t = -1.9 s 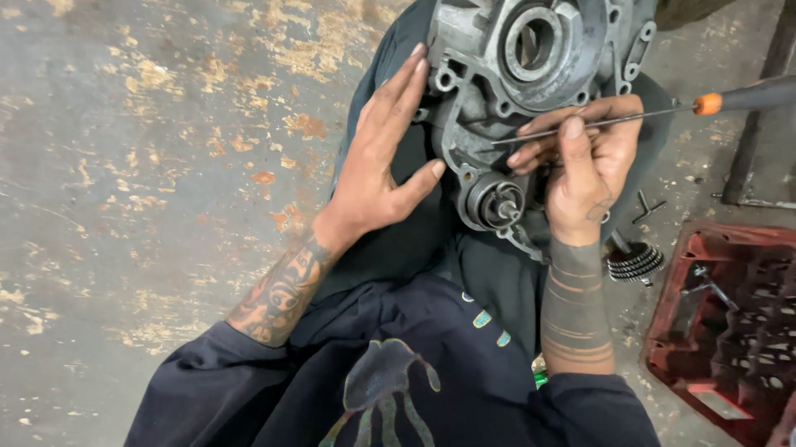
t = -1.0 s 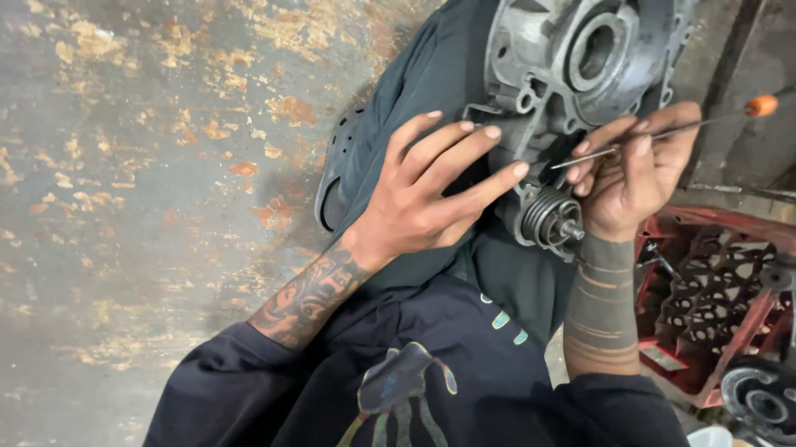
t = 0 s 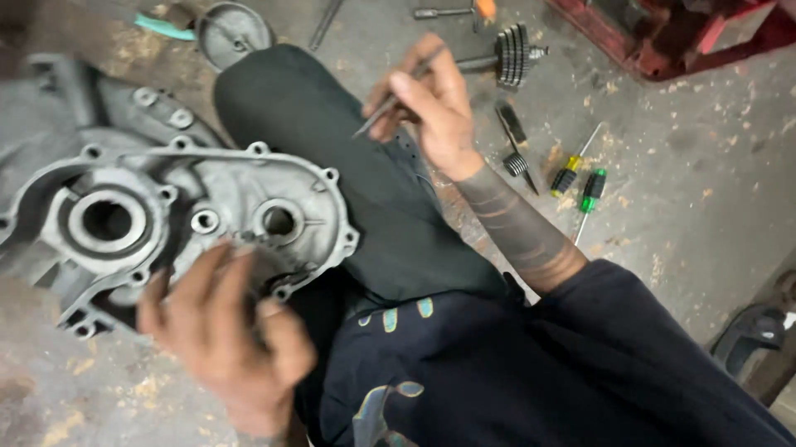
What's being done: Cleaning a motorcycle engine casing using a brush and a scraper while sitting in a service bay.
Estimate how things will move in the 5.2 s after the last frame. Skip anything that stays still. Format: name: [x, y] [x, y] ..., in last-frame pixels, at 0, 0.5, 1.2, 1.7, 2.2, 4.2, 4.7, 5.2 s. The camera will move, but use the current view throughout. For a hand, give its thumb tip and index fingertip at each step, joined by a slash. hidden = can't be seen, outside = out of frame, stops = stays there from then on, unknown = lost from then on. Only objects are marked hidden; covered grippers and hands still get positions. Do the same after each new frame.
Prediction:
grey metal engine casing: [149, 211] [92, 151] [92, 151] [92, 151] [49, 134] [86, 132] [103, 127] [98, 122]
long screwdriver with black and orange handle: [479, 15] [486, 71] [425, 69] stops
wooden-handled wire brush: [516, 147] [516, 147] [494, 87] outside [25, 124] outside outside outside
left hand: [280, 298]/[258, 247] [490, 144]/[493, 90] [473, 57]/outside outside outside outside outside outside
right hand: [398, 85]/[407, 73] [458, 106]/[460, 109] [503, 101]/[508, 90] [447, 37]/[455, 21] [156, 108]/[97, 49] [96, 88]/[134, 65] outside [20, 124]/outside

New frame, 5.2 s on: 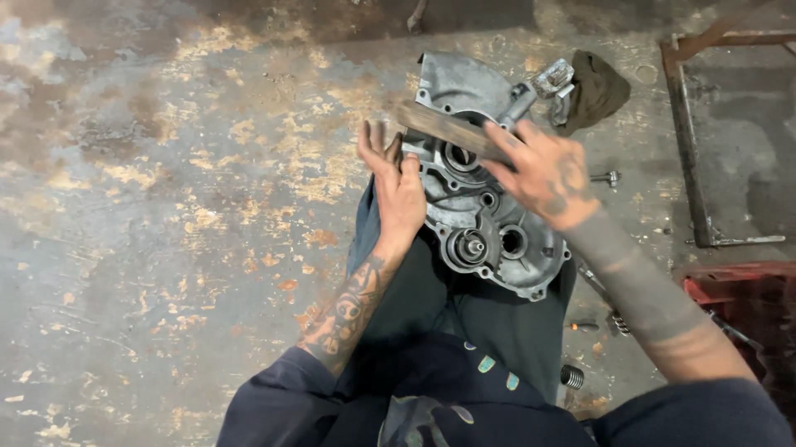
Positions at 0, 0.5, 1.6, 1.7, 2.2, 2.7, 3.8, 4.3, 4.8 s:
grey metal engine casing: [479, 180] [480, 174] [485, 173] [485, 171] [485, 168] [481, 162] [483, 168] [480, 166] [484, 171]
wooden-handled wire brush: [479, 143] [477, 145] [484, 149] [451, 129] [459, 130] [487, 151] [475, 146] [506, 154] [450, 127]
right hand: [487, 163]/[482, 123] [484, 167]/[483, 129] [485, 171]/[492, 137] [458, 152]/[464, 118] [462, 158]/[474, 125] [497, 177]/[507, 141] [492, 170]/[487, 130] [525, 178]/[520, 139] [461, 148]/[457, 116]

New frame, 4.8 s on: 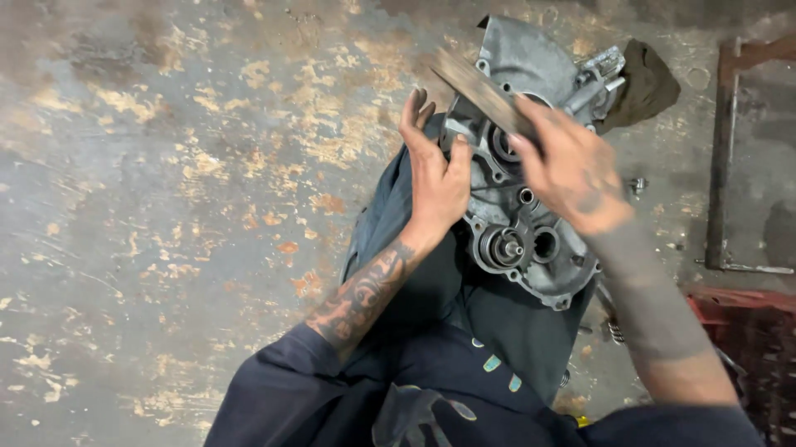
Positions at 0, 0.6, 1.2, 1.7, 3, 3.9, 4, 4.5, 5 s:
wooden-handled wire brush: [506, 114] [483, 83] [513, 125] [577, 155] [508, 107] [561, 151] [574, 155] [517, 117] [492, 93]
left hand: [460, 140]/[412, 93] [453, 134]/[438, 111] [453, 132]/[442, 112] stops
right hand: [514, 141]/[516, 103] [505, 109]/[500, 64] [528, 151]/[533, 110] [581, 180]/[593, 140] [516, 125]/[522, 79] [568, 174]/[577, 134] [577, 176]/[589, 138] [533, 137]/[539, 102] [503, 118]/[509, 72]

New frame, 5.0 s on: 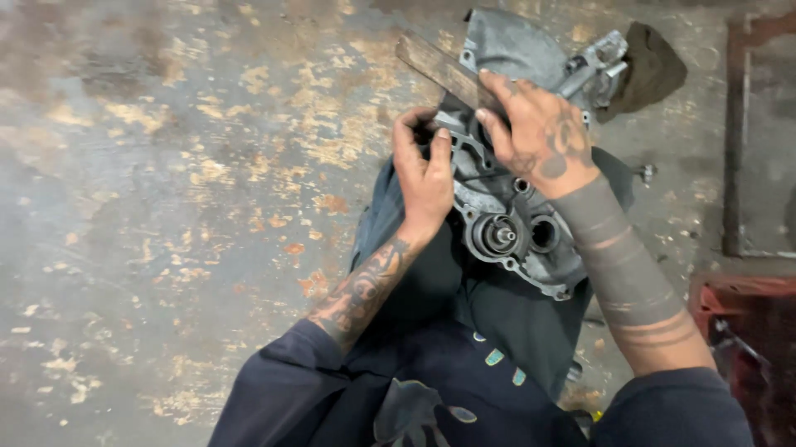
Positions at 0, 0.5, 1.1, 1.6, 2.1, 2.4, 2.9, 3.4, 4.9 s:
grey metal engine casing: [517, 159] [526, 161] [534, 155] [528, 157] [521, 155] [519, 143] [522, 151] [521, 147] [525, 167]
wooden-handled wire brush: [475, 93] [545, 146] [549, 139] [502, 99] [490, 89] [511, 113] [470, 87] [529, 122] [617, 199]
left hand: [442, 138]/[431, 114] [451, 140]/[442, 117] [457, 134]/[449, 112] [458, 136]/[453, 120] [448, 129]/[447, 118] [445, 125]/[443, 114] [449, 128]/[447, 118] [447, 127]/[444, 116] [483, 139]/[468, 101]
right hand: [488, 117]/[489, 72] [558, 162]/[563, 124] [562, 163]/[567, 125] [516, 130]/[515, 88] [496, 115]/[492, 69] [529, 136]/[526, 94] [485, 109]/[483, 73] [537, 150]/[538, 111] [619, 222]/[631, 202]

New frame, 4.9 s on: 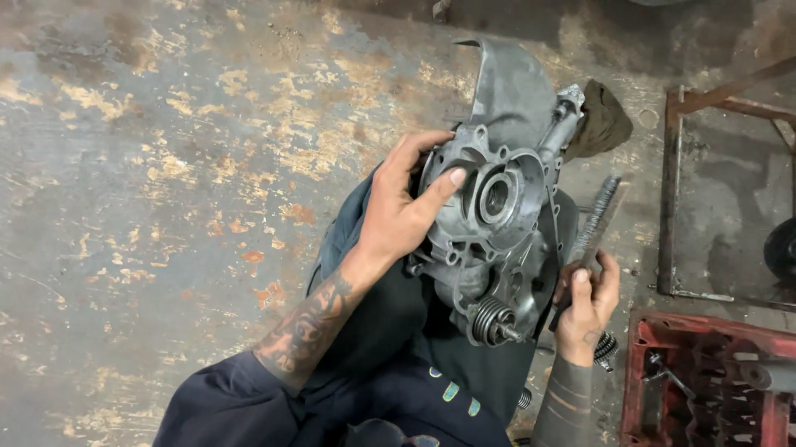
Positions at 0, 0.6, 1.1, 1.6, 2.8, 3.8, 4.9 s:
grey metal engine casing: [504, 211] [497, 232] [495, 228] [499, 218] [504, 207] stops
wooden-handled wire brush: [585, 248] [576, 256] [550, 249] [561, 187] [591, 225] [562, 194] [583, 178]
left hand: [464, 176]/[452, 136] [464, 139]/[464, 105] [454, 129]/[473, 110] [467, 111]/[488, 112] [464, 105]/[485, 100] [436, 100]/[481, 93] [454, 108]/[478, 93]
right hand: [584, 271]/[597, 252] [566, 277]/[581, 255] [558, 271]/[556, 234] [582, 210]/[554, 184] [603, 255]/[589, 208] [597, 215]/[554, 189] [604, 180]/[553, 169]

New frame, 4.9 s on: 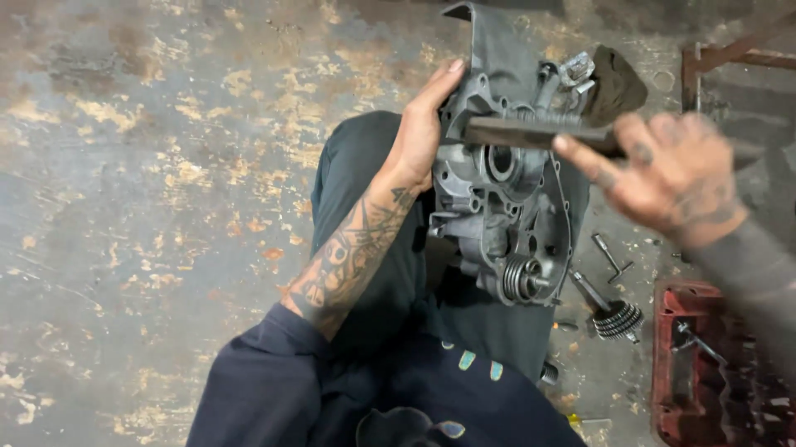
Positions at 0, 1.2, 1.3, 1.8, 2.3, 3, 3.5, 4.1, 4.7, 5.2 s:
wooden-handled wire brush: [585, 139] [605, 123] [623, 131] [555, 184] [560, 181] [564, 138] [560, 161] [556, 187] stops
left hand: [450, 78]/[473, 63] [459, 79]/[481, 76] [461, 77]/[483, 76] [458, 80]/[479, 78] [457, 74]/[477, 76] [457, 77]/[478, 81] [459, 73]/[480, 76] [459, 75]/[479, 78] [457, 76]/[479, 75] [457, 77]/[469, 77]
right hand: [606, 140]/[553, 131] [620, 132]/[582, 120] [622, 143]/[599, 121] [563, 196]/[534, 163] [563, 200]/[548, 160] [570, 161]/[552, 137] [561, 197]/[545, 153] [563, 210]/[539, 168] [555, 217]/[536, 167] [548, 202]/[540, 159]

